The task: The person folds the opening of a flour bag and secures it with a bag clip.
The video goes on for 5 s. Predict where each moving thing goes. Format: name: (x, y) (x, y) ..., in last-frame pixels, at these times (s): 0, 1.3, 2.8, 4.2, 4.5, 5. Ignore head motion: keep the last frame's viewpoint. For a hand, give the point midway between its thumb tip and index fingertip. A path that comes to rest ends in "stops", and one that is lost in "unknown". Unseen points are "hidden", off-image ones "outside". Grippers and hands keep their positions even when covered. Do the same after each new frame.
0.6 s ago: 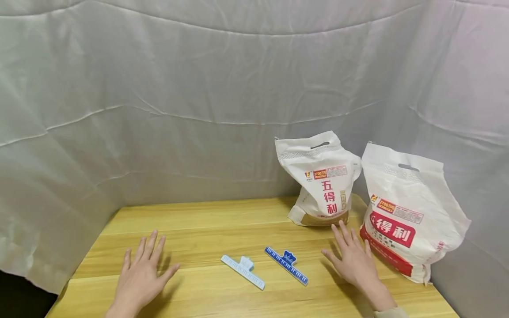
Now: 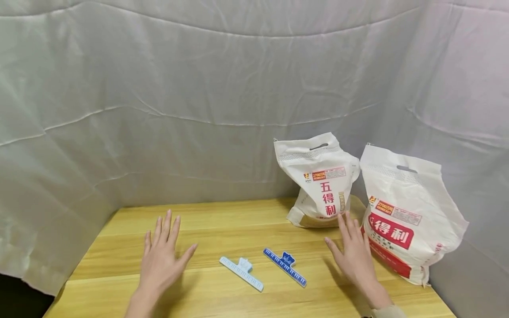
white flour bag with gold base: (320, 182) (320, 182) (320, 180) (298, 180) (289, 181) (272, 180)
left hand: (189, 229) (280, 210) (315, 198) (291, 198) (282, 199) (265, 199)
right hand: (334, 225) (341, 197) unknown

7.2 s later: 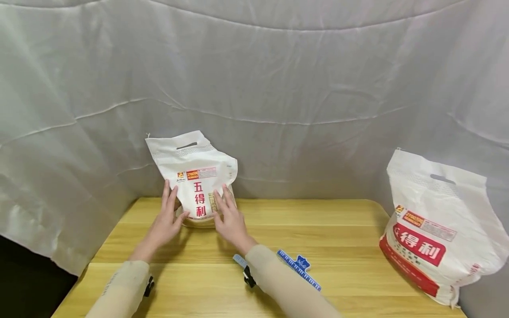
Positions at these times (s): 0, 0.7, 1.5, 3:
left hand: (183, 199) (174, 201) (178, 188) (197, 142)
right hand: (216, 201) (212, 201) (231, 191) (225, 163)

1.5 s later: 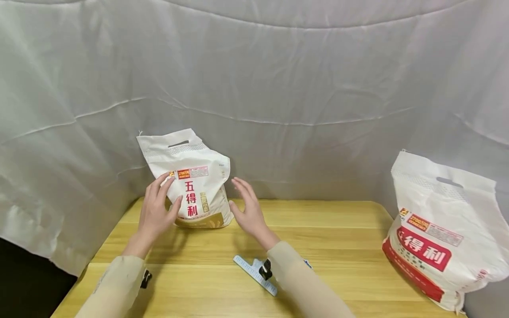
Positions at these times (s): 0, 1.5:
left hand: (179, 187) (198, 140)
right hand: (232, 191) (226, 163)

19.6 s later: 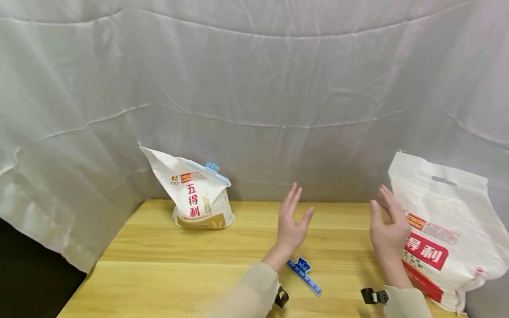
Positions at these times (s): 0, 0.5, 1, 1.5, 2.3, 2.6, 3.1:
white flour bag with red base: (444, 231) (444, 231) (443, 227) (444, 226) (443, 227) (435, 227) (407, 217)
left hand: (308, 197) (342, 209) (375, 215) (399, 215) (410, 222) (406, 221) (382, 214)
right hand: (378, 194) (431, 218) (459, 249) (462, 258) (461, 261) (459, 260) (435, 246)

